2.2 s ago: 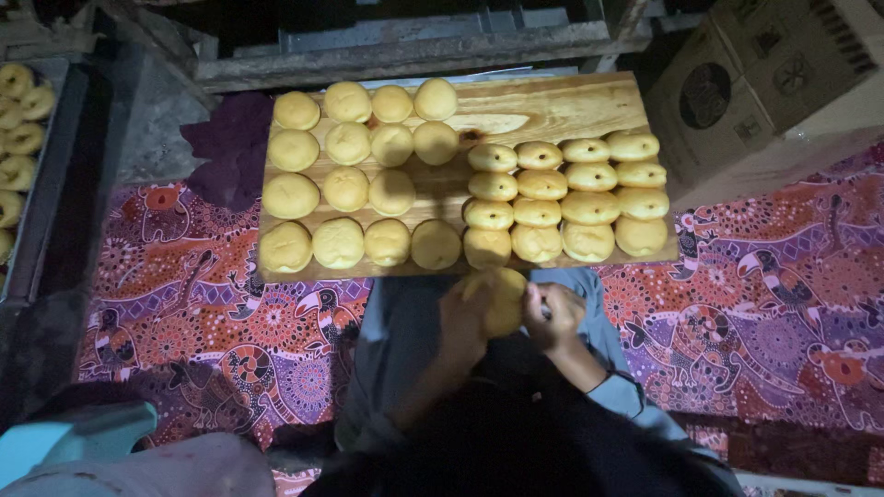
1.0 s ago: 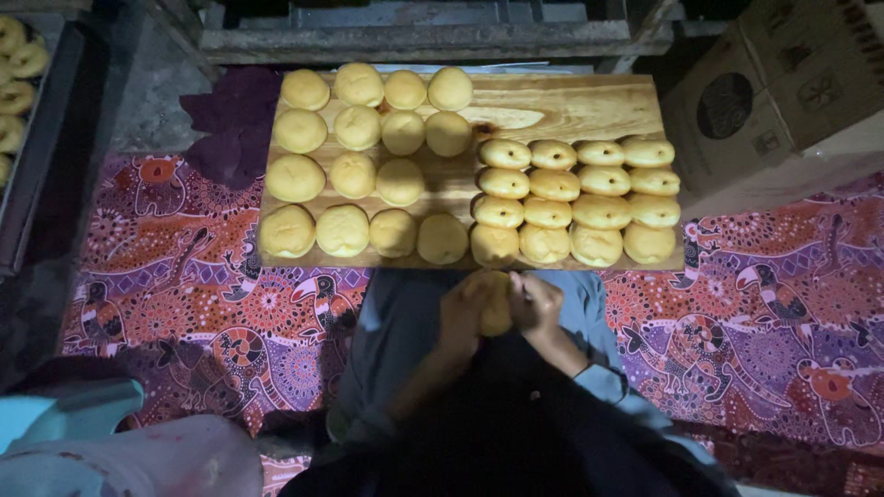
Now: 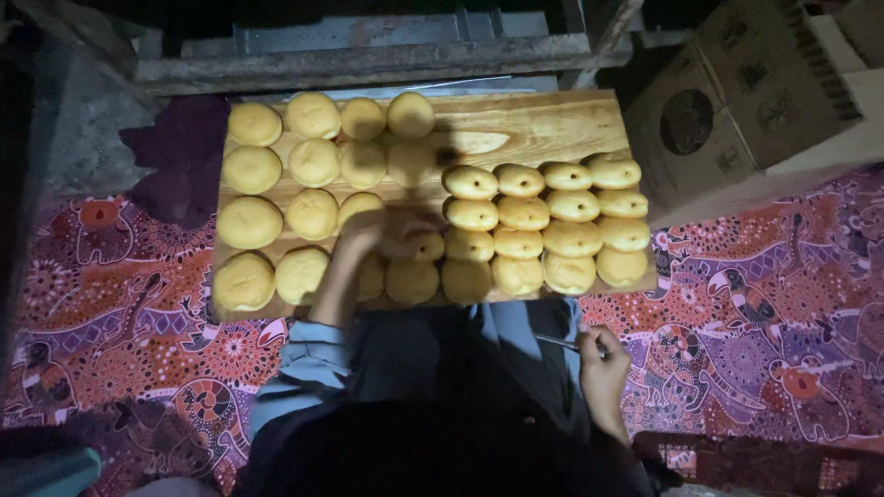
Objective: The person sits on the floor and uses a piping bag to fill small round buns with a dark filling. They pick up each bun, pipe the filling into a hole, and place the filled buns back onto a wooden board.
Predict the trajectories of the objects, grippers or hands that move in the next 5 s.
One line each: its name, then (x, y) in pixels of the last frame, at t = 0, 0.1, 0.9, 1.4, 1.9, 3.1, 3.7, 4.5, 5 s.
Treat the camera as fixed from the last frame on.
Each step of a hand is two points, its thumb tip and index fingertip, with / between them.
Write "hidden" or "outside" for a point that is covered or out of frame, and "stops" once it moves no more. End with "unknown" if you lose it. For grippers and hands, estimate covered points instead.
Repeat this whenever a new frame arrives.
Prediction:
thin metal poking tool: (569, 345) (568, 338) (498, 324) (497, 368) (498, 354) (503, 319) (574, 335) (534, 321) (501, 301)
round golden bun: (410, 162) (410, 162) (420, 261) (448, 353) (449, 380) (464, 331) (425, 216) (414, 214) (414, 214)
round golden bun: (410, 115) (410, 115) (410, 115) (410, 115) (410, 115) (410, 115) (410, 115) (423, 122) (444, 284)
left hand: (411, 250)/(431, 228) (414, 236)/(427, 215) (429, 272)/(411, 245) (457, 344)/(458, 315) (464, 354)/(468, 328) (487, 364)/(466, 300) (416, 217)/(447, 199) (429, 135)/(416, 99) (418, 268)/(432, 254)
right hand: (585, 328)/(581, 341) (582, 322)/(578, 337) (508, 331)/(507, 323) (486, 349)/(496, 357) (485, 337)/(495, 352) (486, 296)/(492, 308) (597, 316)/(589, 333) (546, 300)/(547, 315) (514, 315)/(514, 305)

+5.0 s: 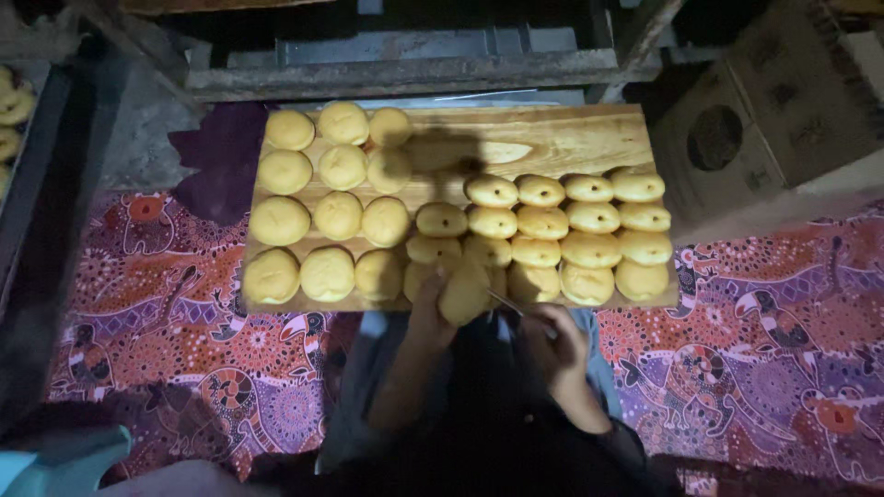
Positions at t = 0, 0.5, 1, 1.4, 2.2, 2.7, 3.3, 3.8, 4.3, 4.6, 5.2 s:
thin metal poking tool: (519, 311) (528, 335) (537, 359) (517, 348) (516, 340) (512, 341) (551, 364) (530, 359) (489, 341) (498, 344) (514, 361)
round golden bun: (464, 291) (469, 368) (487, 360) (467, 362) (477, 357) (455, 325) (446, 196) stops
round golden bun: (385, 221) (385, 221) (385, 221) (385, 221) (385, 221) (385, 221) (385, 221) (385, 220) (412, 305) (440, 339) (456, 370)
left hand: (439, 275)/(454, 262) (493, 353)/(496, 336) (488, 336)/(486, 321) (472, 334)/(479, 322) (469, 334)/(474, 325) (470, 347)/(464, 293) (445, 190)/(464, 185) (391, 238)/(365, 214) (400, 310)/(381, 281) (431, 323)/(435, 298) (469, 359)/(475, 335)
right hand: (531, 324)/(532, 315) (505, 346)/(504, 351) (521, 329)/(528, 345) (497, 332)/(494, 342) (502, 318)/(508, 335) (525, 333)/(524, 331) (567, 348)/(564, 361) (543, 345)/(536, 349) (502, 349)/(500, 343) (510, 343)/(513, 348) (521, 335)/(521, 350)

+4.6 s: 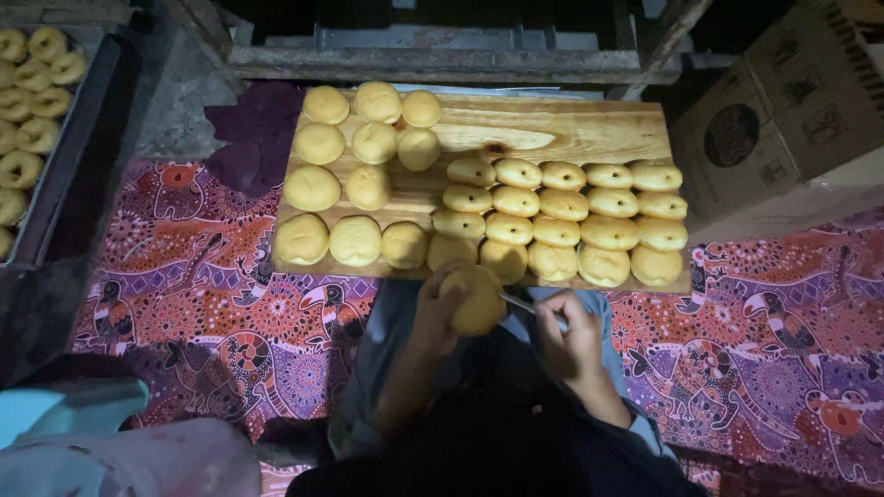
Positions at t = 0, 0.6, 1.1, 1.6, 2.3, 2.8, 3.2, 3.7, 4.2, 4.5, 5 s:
thin metal poking tool: (529, 306) (539, 329) (553, 338) hidden hidden (532, 371) (519, 367) (518, 356) (522, 350) (525, 347) (513, 348)
round golden bun: (472, 300) (489, 329) (507, 345) (500, 352) (499, 374) (503, 392) (491, 407) (495, 393) (504, 394) (438, 365) (421, 241)
left hand: (465, 285)/(467, 263) (501, 318)/(506, 298) (516, 323)/(519, 315) (500, 320)/(508, 322) (492, 336)/(501, 333) (489, 347)/(499, 336) (488, 355)/(494, 350) (486, 345)/(491, 341) (512, 396)/(499, 350) (431, 345)/(427, 310) (395, 214)/(418, 198)
right hand: (540, 305)/(543, 311) (548, 305)/(547, 319) (534, 320)/(534, 327) (508, 328)/(511, 329) (505, 348)/(509, 348) (524, 356)/(528, 362) (502, 356)/(507, 368) (498, 343)/(497, 355) (505, 341)/(512, 353) (540, 333)/(531, 345) (526, 335)/(524, 339)

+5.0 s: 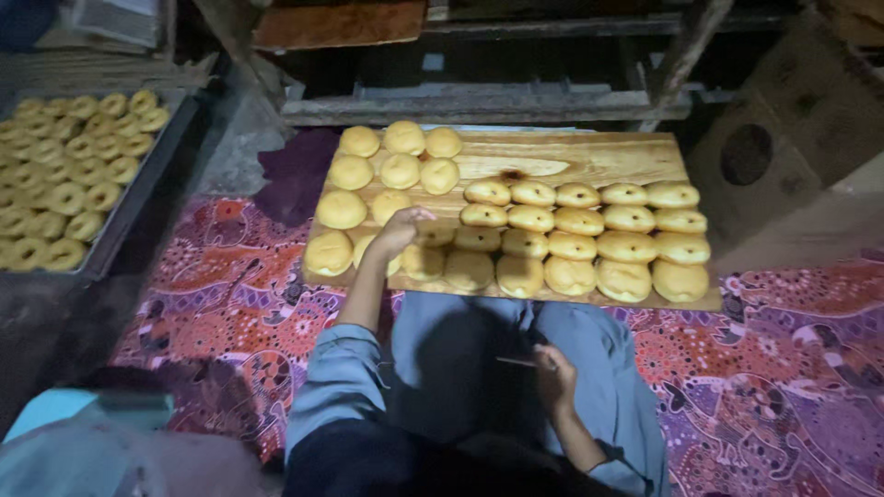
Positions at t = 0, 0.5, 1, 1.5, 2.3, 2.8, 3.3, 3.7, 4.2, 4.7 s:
thin metal poking tool: (526, 363) (522, 360) (515, 363) (521, 344) (525, 320) (528, 301) (537, 287) (526, 268) (577, 286) (574, 366)
round golden bun: (439, 175) (439, 175) (444, 173) (460, 164) (496, 293) (495, 294) (498, 290) (496, 263) (438, 208) (441, 213)
left hand: (417, 232)/(438, 218) (418, 225)/(429, 220) (441, 177)/(422, 170) (456, 164)/(443, 154) (503, 284)/(498, 264) (481, 274)/(491, 269) (483, 270)/(490, 260) (521, 291)/(486, 233) (442, 226)/(453, 195) (445, 191)/(460, 169)
right hand: (539, 349)/(538, 354) (533, 345)/(536, 356) (528, 347)/(531, 354) (538, 329)/(532, 330) (525, 288)/(530, 297) (511, 282)/(525, 298) (510, 272)/(514, 290) (496, 285)/(515, 259) (591, 264)/(589, 281) (584, 344)/(584, 352)

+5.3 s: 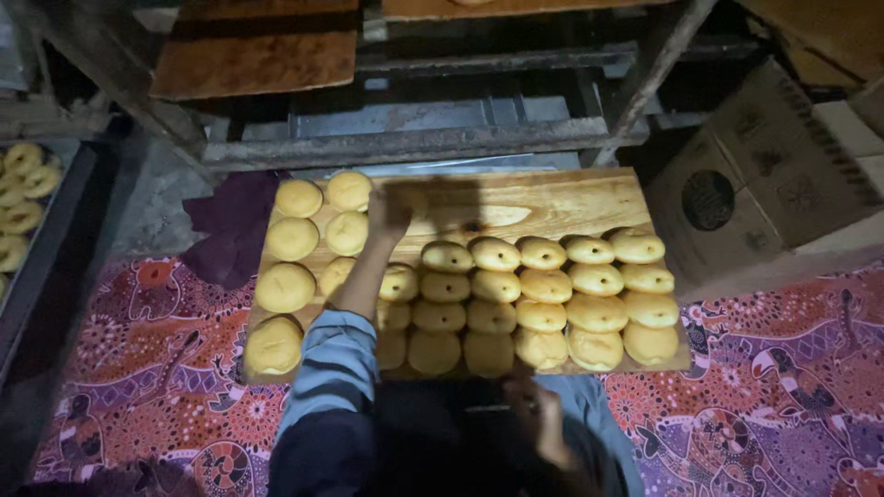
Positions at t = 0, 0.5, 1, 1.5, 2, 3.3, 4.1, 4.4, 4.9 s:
thin metal poking tool: (497, 407) (536, 404) (495, 400) (503, 435) (522, 417) (550, 389) (547, 413) (512, 420) (520, 413)
round golden bun: (409, 204) (420, 209) (422, 397) (455, 432) (471, 413) (410, 312) (385, 263) stops
round golden bun: (337, 279) (337, 279) (337, 279) (337, 279) (337, 279) (337, 279) (337, 279) (340, 284) (411, 384)
left hand: (404, 207)/(399, 204) (415, 208)/(414, 200) (408, 379)/(415, 343) (475, 414)/(472, 389) (452, 389)/(460, 374) (406, 327)/(407, 305) (327, 269)/(319, 260) (357, 296)/(327, 271) (402, 379)/(390, 342)
right hand: (512, 390)/(514, 399) (526, 390)/(521, 385) (503, 400)/(508, 398) (485, 409)/(493, 422) (506, 386)/(508, 396) (570, 377)/(565, 376) (562, 400)/(558, 397) (525, 411)/(516, 405) (504, 403)/(503, 395)

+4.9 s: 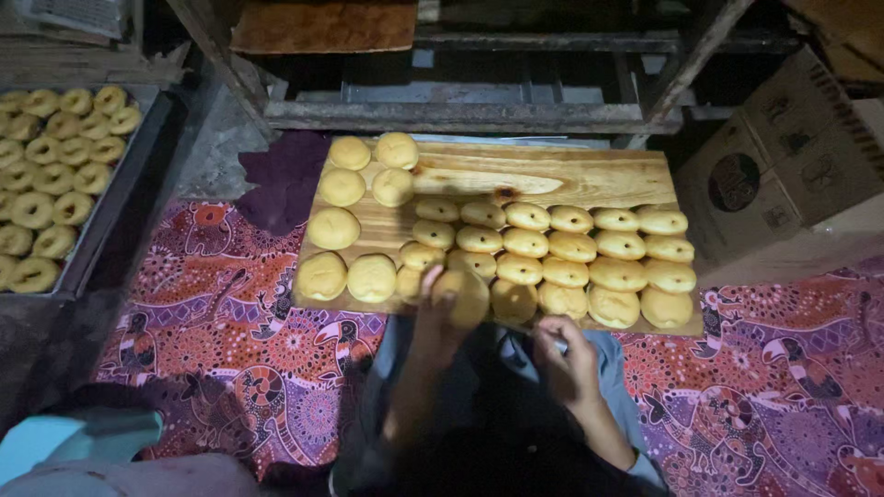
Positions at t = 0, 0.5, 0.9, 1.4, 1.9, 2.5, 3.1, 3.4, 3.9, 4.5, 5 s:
thin metal poking tool: (552, 344) (523, 341) (527, 346) (549, 324) (532, 324) (555, 320) (566, 353) (558, 352) (520, 330) (505, 348) (534, 349)
round golden bun: (460, 298) (471, 327) (478, 347) (499, 324) (493, 324) (390, 276) (376, 242) stops
round golden bun: (394, 186) (394, 186) (394, 186) (394, 186) (394, 186) (394, 186) (394, 186) (392, 186) (430, 246) (472, 333) (483, 353)
left hand: (450, 299)/(440, 268) (471, 314)/(474, 293) (479, 321)/(484, 312) (488, 310)/(491, 303) (484, 312)/(488, 307) (389, 302)/(397, 262) (389, 230)/(395, 220) (402, 183)/(376, 177) (415, 233)/(417, 216) (485, 321)/(484, 296) (478, 322)/(491, 316)
right hand: (538, 334)/(538, 327) (535, 329)/(542, 344) (519, 321)/(522, 339) (545, 298)/(546, 319) (520, 301)/(526, 321) (563, 298)/(560, 311) (586, 333)/(583, 348) (577, 334)/(576, 349) (532, 335)/(530, 326) (512, 334)/(517, 337) (515, 325)/(517, 340)

